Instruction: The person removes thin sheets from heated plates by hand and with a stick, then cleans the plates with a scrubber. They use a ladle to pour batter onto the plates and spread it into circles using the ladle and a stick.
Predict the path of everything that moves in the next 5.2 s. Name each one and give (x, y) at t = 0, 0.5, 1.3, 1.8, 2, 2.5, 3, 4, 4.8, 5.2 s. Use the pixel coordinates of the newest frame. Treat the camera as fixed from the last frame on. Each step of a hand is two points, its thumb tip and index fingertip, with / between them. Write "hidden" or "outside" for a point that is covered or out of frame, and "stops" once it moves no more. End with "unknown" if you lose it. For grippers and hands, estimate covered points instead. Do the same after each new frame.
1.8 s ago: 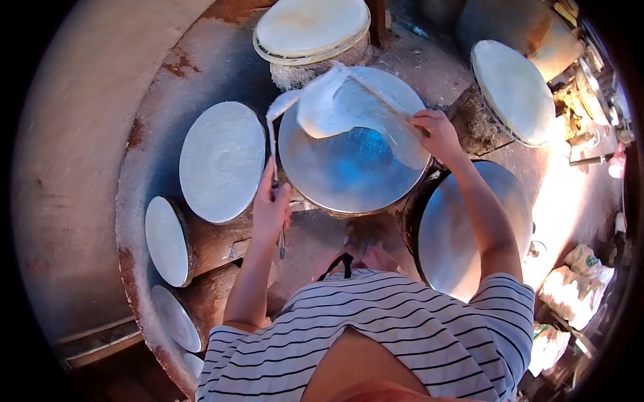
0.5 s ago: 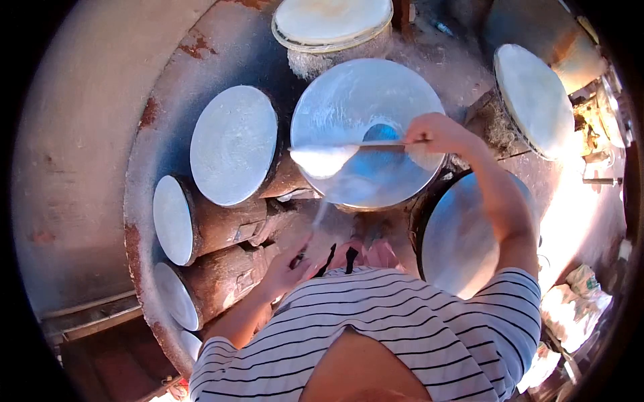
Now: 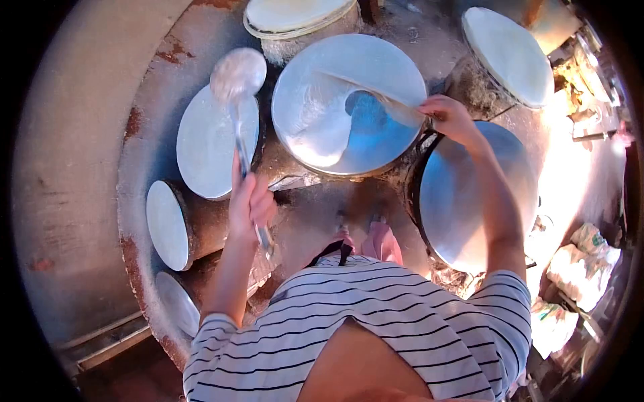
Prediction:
long-handled metal ladle: (240, 146) (185, 178) (176, 197) (240, 167) (279, 163) (298, 133) (300, 128) (249, 209) (505, 272) (515, 233)
flat wooden spreading stick: (387, 98) (271, 152) (347, 198) (394, 168) (375, 141) (399, 160) (408, 165) (349, 186) (488, 281) (506, 261)
left hand: (250, 179)/(240, 149) (196, 214)/(187, 178) (188, 228)/(178, 193) (249, 207)/(242, 163) (282, 206)/(275, 158) (298, 126)/(303, 132) (309, 120)/(307, 118) (246, 194)/(236, 214) (511, 266)/(509, 270) (517, 243)/(526, 226)
right hand: (434, 127)/(420, 118) (284, 184)/(289, 172) (345, 228)/(350, 216) (398, 210)/(400, 197) (398, 192)/(396, 172) (408, 207)/(410, 188) (401, 207)/(403, 191) (361, 238)/(363, 223) (459, 297)/(471, 292) (475, 282)/(491, 275)

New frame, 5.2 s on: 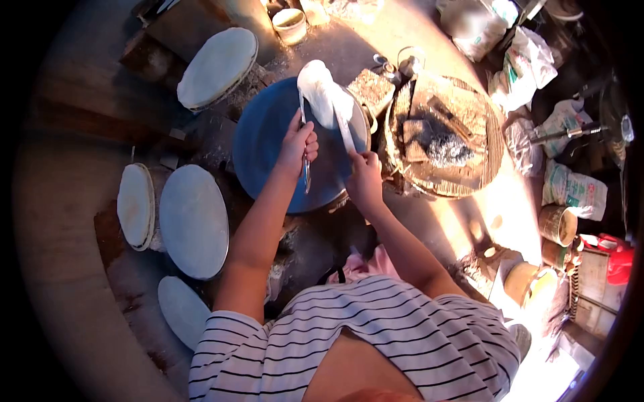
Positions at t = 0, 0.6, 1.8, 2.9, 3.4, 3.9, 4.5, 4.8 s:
long-handled metal ladle: (304, 125) (265, 137) (237, 181) (299, 199) (317, 222) (292, 239) (262, 268) (232, 293)
flat wooden spreading stick: (345, 134) (325, 138) (284, 129) (279, 137) (300, 155) (303, 143) (335, 172) (271, 219)
left hand: (312, 124)/(306, 108) (274, 147)/(265, 127) (256, 188)/(237, 176) (327, 221)/(304, 211) (339, 242)/(317, 229) (316, 254)/(297, 246) (298, 284)/(268, 272) (267, 313)/(240, 298)
right hand: (361, 175)/(357, 155) (345, 172)/(337, 158) (321, 141)/(309, 132) (316, 123)/(307, 125) (338, 132)/(324, 137) (350, 128)/(335, 131) (382, 190)/(369, 182) (286, 236)/(285, 229)

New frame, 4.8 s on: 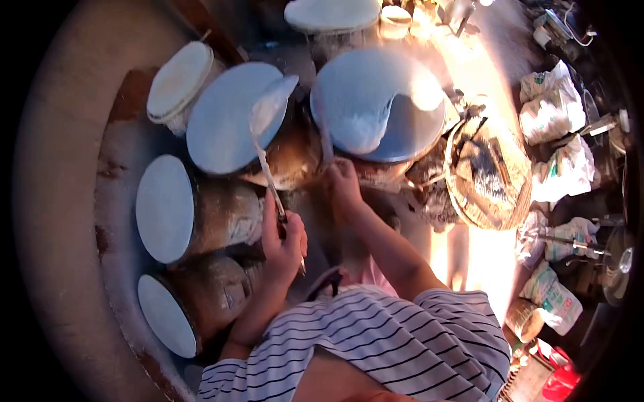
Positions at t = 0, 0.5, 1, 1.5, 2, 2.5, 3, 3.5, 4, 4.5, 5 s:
long-handled metal ladle: (269, 176) (251, 205) (303, 179) (380, 151) (398, 137) (413, 104) (389, 112) (402, 140) (402, 170) outside (413, 401)
flat wooden spreading stick: (326, 146) (396, 151) (431, 151) (449, 129) (445, 107) (463, 121) (429, 118) (408, 144) (388, 295) (357, 390) outside
left hand: (295, 217)/(271, 189) (270, 244)/(251, 214) (326, 220)/(303, 190) (400, 179)/(373, 151) (416, 165)/(392, 138) (424, 112)/(408, 94) (392, 105)/(389, 102) (405, 134)/(405, 141) (393, 191)/(405, 209) outside (408, 401)/(407, 401)
right hand: (332, 169)/(332, 163) (389, 174)/(391, 169) (438, 171)/(434, 165) (460, 156)/(455, 151) (461, 129)/(455, 121) (466, 150)/(462, 136) (456, 146)/(448, 134) (428, 169)/(423, 156) (468, 136)/(463, 128) (363, 367)/(358, 372) outside

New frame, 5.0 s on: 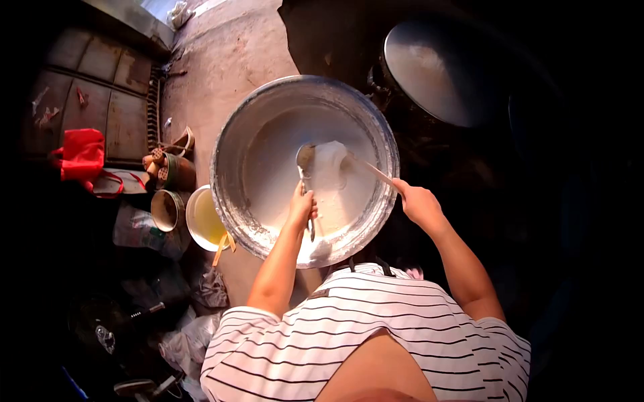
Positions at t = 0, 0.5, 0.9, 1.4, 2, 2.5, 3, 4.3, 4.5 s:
long-handled metal ladle: (304, 189) (354, 175) (331, 205) (288, 200) (334, 181) (592, 167) (568, 160) (540, 106) (541, 105)
flat wooden spreading stick: (383, 177) (385, 184) (440, 154) (382, 165) (418, 183) (543, 205) (553, 192) (561, 147) (562, 153)
left hand: (314, 192)/(309, 180) (352, 170)/(351, 184) (294, 189)/(320, 256) (276, 189)/(275, 227) (332, 179)/(320, 206) (593, 161)/(588, 167) (568, 170)/(567, 155) (540, 117)/(542, 102) (541, 119)/(542, 102)
right hand: (403, 195)/(392, 185) (406, 203)/(397, 189) (475, 178)/(450, 142) (420, 184)/(398, 165) (454, 219)/(440, 203) (531, 236)/(540, 228) (542, 206)/(550, 201) (552, 168)/(557, 161) (553, 174)/(558, 166)

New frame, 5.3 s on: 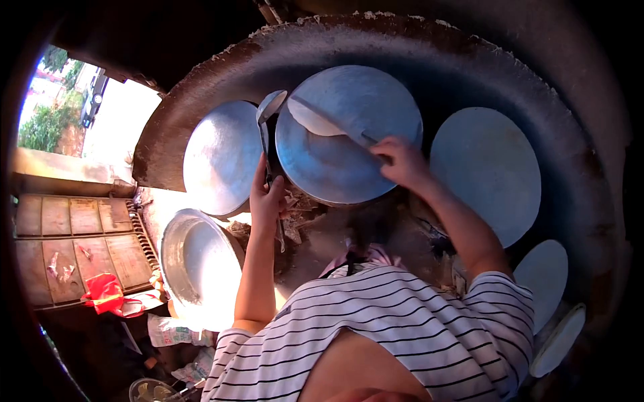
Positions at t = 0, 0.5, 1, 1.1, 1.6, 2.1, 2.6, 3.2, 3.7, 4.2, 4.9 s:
long-handled metal ladle: (268, 166) (259, 174) (264, 187) (258, 197) (262, 218) (308, 204) (206, 229) (204, 224) (239, 211) (292, 199) (339, 150)
flat wooden spreading stick: (347, 131) (360, 129) (343, 126) (347, 136) (378, 137) (385, 181) (289, 206) (335, 227) (335, 228) (398, 199) (429, 161)
left hand: (282, 178)/(265, 156) (276, 189)/(257, 168) (276, 208)/(259, 184) (272, 218)/(255, 194) (276, 239)/(262, 214) (314, 234)/(298, 201) (222, 259)/(205, 226) (204, 233)/(202, 250) (239, 236)/(240, 203) (296, 219)/(294, 182) (334, 154)/(341, 146)
right hand: (387, 155)/(377, 145) (391, 139)/(381, 133) (382, 130)/(370, 126) (391, 137)/(377, 133) (424, 151)/(410, 142) (431, 206)/(420, 197) (289, 217)/(293, 214) (333, 246)/(339, 235) (358, 252)/(357, 238) (406, 230)/(406, 218) (426, 203)/(426, 185)

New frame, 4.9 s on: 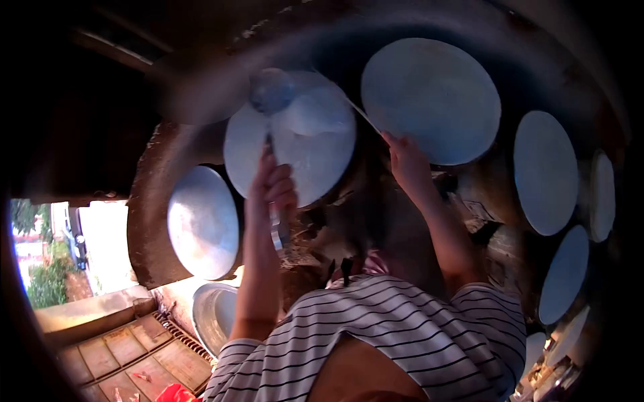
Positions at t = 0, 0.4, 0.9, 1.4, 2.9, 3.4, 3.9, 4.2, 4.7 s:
long-handled metal ladle: (270, 153) (262, 167) (293, 184) (193, 241) (181, 223) (173, 239) (162, 280) stops
flat wooden spreading stick: (364, 116) (345, 128) (313, 170) (309, 185) (216, 202) (200, 214) (199, 211) (190, 232) (187, 233)
left hand: (268, 158)/(269, 148) (260, 153)/(259, 171) (290, 172)/(288, 185) (184, 233)/(187, 251) (186, 222)/(178, 213) (177, 240)/(171, 230) (161, 280)/(167, 293) (163, 290)/(171, 302) (164, 287)/(171, 297)
right hand: (385, 153)/(375, 138) (375, 145)/(365, 134) (340, 194)/(331, 180) (339, 204)/(335, 189) (236, 221)/(227, 214) (223, 231)/(216, 225) (220, 225)/(211, 222) (216, 235)/(207, 235) (207, 227)/(201, 229)

